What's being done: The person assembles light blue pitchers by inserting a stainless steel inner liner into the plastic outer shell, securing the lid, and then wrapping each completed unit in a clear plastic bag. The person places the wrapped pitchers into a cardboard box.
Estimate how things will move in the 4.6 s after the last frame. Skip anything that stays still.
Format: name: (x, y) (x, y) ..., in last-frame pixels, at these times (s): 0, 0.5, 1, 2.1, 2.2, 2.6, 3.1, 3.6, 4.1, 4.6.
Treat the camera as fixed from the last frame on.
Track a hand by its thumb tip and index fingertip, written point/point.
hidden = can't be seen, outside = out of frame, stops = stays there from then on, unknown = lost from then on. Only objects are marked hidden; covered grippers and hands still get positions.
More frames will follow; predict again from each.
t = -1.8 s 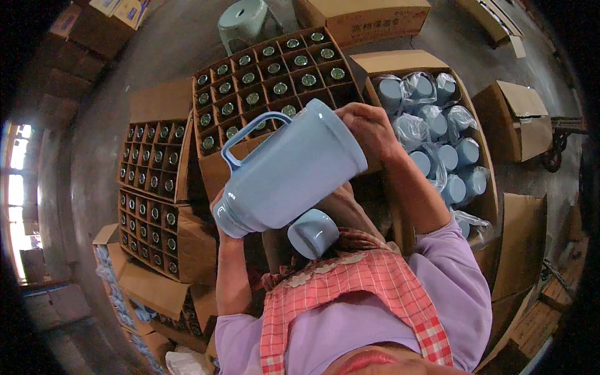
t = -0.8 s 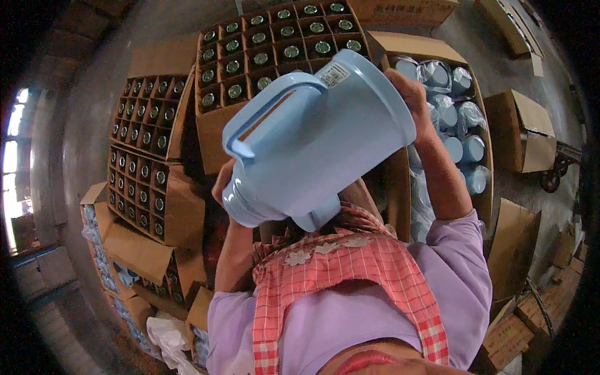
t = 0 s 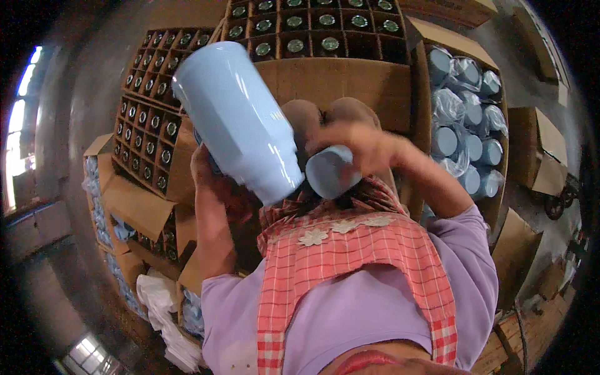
light blue pitcher: (237, 120) (257, 91) (276, 74) (318, 122) (318, 122) (318, 122) (318, 122) (318, 122) (323, 107) (390, 154)
light blue cup lid: (333, 172) (364, 116) (356, 137) hidden hidden hidden hidden hidden hidden hidden
round blue base cap: (203, 58) (217, 62) (246, 12) (319, 83) (319, 83) (319, 83) (319, 83) (319, 83) hidden hidden
clear plastic bag: hidden hidden hidden (405, 102) (401, 96) (373, 72) (367, 61) (370, 41) (343, 92) (428, 168)
left hand: (210, 141)/(219, 135) (230, 125)/(241, 115) (228, 123)/(230, 104) (338, 73)/(346, 66) (344, 74)/(354, 64) (345, 61)/(346, 64) (318, 67)/(316, 65) (271, 95)/(261, 95) (278, 231)/(284, 225) (284, 214)/(292, 213)
right hand: (343, 163)/(316, 143) (361, 169)/(398, 97) (360, 155)/(360, 126) (407, 93)/(403, 93) (404, 86)/(399, 87) (377, 63)/(373, 63) (391, 71)/(385, 71) (406, 103)/(394, 97) (311, 218)/(298, 206) (393, 122)/(384, 113)

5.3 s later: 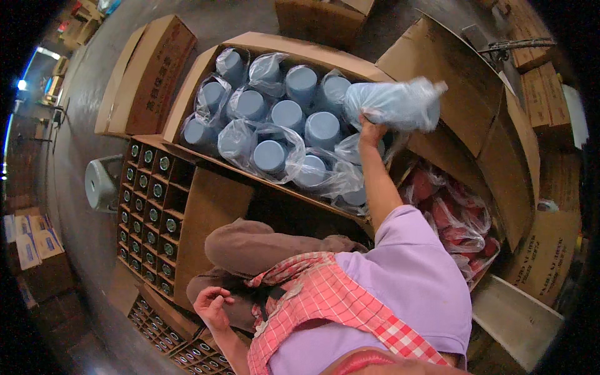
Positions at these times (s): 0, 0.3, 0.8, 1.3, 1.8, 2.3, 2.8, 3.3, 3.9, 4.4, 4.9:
light blue pitcher: (392, 104) (400, 118) (372, 107) stops
light blue cup lid: hidden (425, 121) (376, 107) (376, 107) hidden hidden hidden hidden hidden hidden hidden
clear plastic bag: (396, 103) (402, 117) (372, 104) stops
light blue pitcher: (333, 93) (333, 93) (333, 93) (341, 89) (219, 260) (213, 297) (209, 267) (165, 164) (160, 177) (174, 270) (167, 293)
light blue cup lid: (336, 88) (336, 88) (336, 88) (350, 83) (261, 287) (257, 297) (255, 304) (266, 296) stops
clear plastic bag: (333, 86) (333, 86) (333, 86) (345, 83) (218, 266) (207, 299) (115, 240) (263, 216) (263, 216) (263, 216) hidden
round blue base cap: hidden hidden hidden hidden hidden hidden (159, 230) (193, 175) (189, 182) (177, 241) (148, 267)
left hand: (218, 298)/(217, 289) (221, 293)/(219, 284) (221, 289)/(219, 280) (204, 280)/(205, 273) (184, 250)/(191, 236) (200, 293)/(188, 284) (200, 294)/(192, 282) (194, 260)/(171, 249) (185, 251)/(171, 240) (178, 294)/(158, 290) (183, 328)/(181, 322)
right hand: (360, 117)/(372, 112) (359, 125)/(365, 123) (340, 119)/(346, 106) (320, 91)/(322, 92) (263, 357)/(257, 358) (182, 283)/(165, 268) (101, 162)/(105, 133) (208, 198)/(191, 179) (164, 164)/(162, 154) (165, 251)/(154, 248) (157, 258)/(155, 259)

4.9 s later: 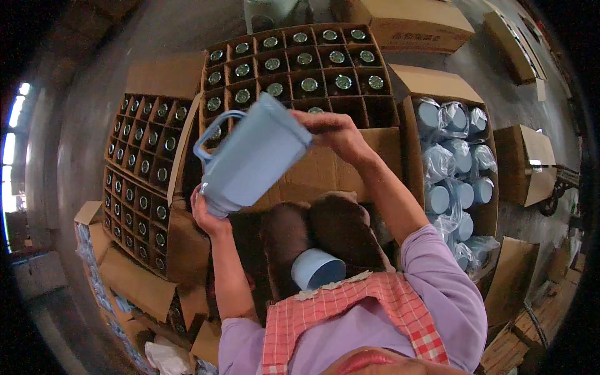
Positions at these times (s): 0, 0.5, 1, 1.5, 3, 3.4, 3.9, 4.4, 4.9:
light blue pitcher: (253, 157) (266, 157) (253, 158) (245, 167) (303, 226) (328, 229) (388, 230) (391, 224) (385, 218)
round blue base cap: (288, 117) (302, 127) (314, 103) (353, 96) stops
shiny silver inner liner: (376, 157) (376, 157) (376, 157) (313, 108) (392, 273) (381, 273) (359, 274) (364, 275) (336, 267)
left hand: (202, 195)/(202, 184) (209, 195)/(203, 183) (210, 183)/(213, 177) (200, 192)/(204, 185) (234, 199)/(250, 175) (259, 214)/(265, 180) (393, 288)/(345, 230) (396, 279)/(341, 220) (373, 271)/(295, 206)
right hand: (316, 131)/(305, 124) (313, 107)/(304, 110) (324, 113)/(330, 108) (321, 124)/(319, 111) (418, 272)/(413, 235) (387, 251)/(397, 210) (417, 222)/(398, 180) (420, 216)/(397, 175) (423, 220)/(401, 177)

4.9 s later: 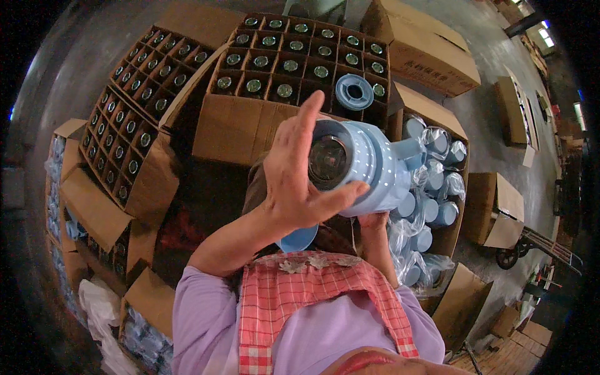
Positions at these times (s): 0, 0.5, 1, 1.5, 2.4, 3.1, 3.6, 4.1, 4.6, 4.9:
light blue pitcher: (364, 169) (323, 149) (277, 157) (271, 158) (251, 144) (292, 160) (314, 170) (311, 160) (323, 163) (322, 154)
round blue base cap: (354, 92) (354, 92) (354, 92) (354, 92) (348, 81) (363, 141) (374, 151) (371, 134) (373, 138) (388, 147)
shiny silver inner liner: (329, 159) (311, 159) (296, 159) (288, 144) (278, 126) hidden hidden hidden hidden hidden
left hand: (356, 182)/(315, 95) (253, 126)/(257, 104) (199, 158)/(215, 145) (186, 155)/(206, 146) (207, 155)/(221, 148) (229, 164)/(246, 152) (243, 165)/(249, 152) (249, 158)/(248, 142) (270, 165)/(270, 143) (253, 150)/(255, 137)
right hand: (393, 195)/(379, 161) (355, 179)/(359, 161) (344, 202)/(333, 146) (320, 185)/(324, 140) (346, 107)/(350, 85) (357, 208)/(366, 159) (382, 133)/(355, 143) (376, 143)/(367, 138) (384, 140)/(372, 140) (397, 146)/(383, 141)

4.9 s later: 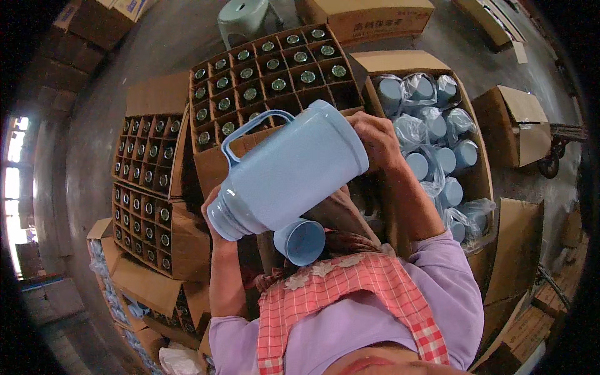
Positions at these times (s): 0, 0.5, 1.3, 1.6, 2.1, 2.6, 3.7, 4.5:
light blue pitcher: (289, 171) (299, 187) (305, 187) (332, 191) (384, 202) (357, 195) (255, 198) (284, 208)
light blue cup lid: (300, 241) (300, 241) (300, 241) (300, 241) (300, 241) (303, 238) (311, 231) (314, 267)
round blue base cap: (341, 134) (356, 171) (369, 172) (408, 151) (436, 174) (410, 174) (217, 169) (268, 167)
left hand: (234, 195)/(232, 183) (249, 227)/(245, 189) (248, 202)/(252, 191) (255, 199)/(256, 182) (317, 226)/(329, 215) (278, 245)/(284, 210) (259, 225)/(260, 215) (229, 182)/(237, 170)
right hand: (353, 126)/(340, 128) (357, 176)/(356, 158) (367, 180)/(367, 159) (394, 156)/(387, 153) (420, 166)/(412, 167) (402, 164)/(398, 164) (348, 241)/(341, 221) (360, 184)/(359, 184)

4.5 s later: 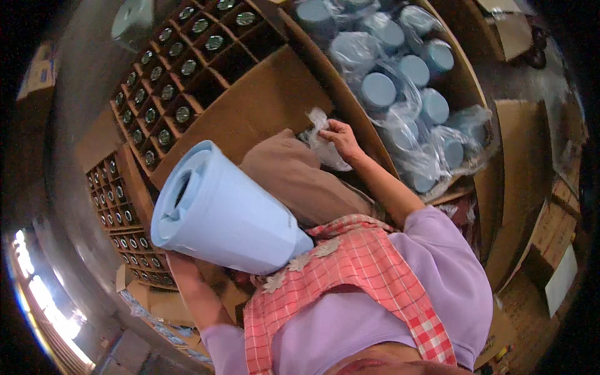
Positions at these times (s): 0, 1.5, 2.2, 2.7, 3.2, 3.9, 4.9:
light blue pitcher: (230, 214) (239, 200) (239, 200) (251, 201) (361, 102) (448, 81) (451, 98)
light blue cup lid: (300, 244) hidden hidden hidden hidden (450, 67) (463, 96)
clear plastic bag: (323, 141) (221, 124) (228, 192) (260, 215) (380, 107) (454, 81) (459, 96)
shiny silver inner liner: (183, 186) (228, 171) hidden hidden hidden hidden hidden
left hand: (167, 214)/(171, 196) (184, 142)/(183, 136) (241, 262)/(240, 251) (284, 317)/(283, 312) (258, 283)/(262, 265) (269, 219)/(269, 207) (261, 211)/(261, 200)
right hand: (319, 133)/(319, 132) (266, 89)/(256, 96) (330, 216)/(322, 218) (230, 256)/(227, 249) (427, 88)/(426, 72) (453, 111)/(456, 106) (419, 99)/(420, 93)

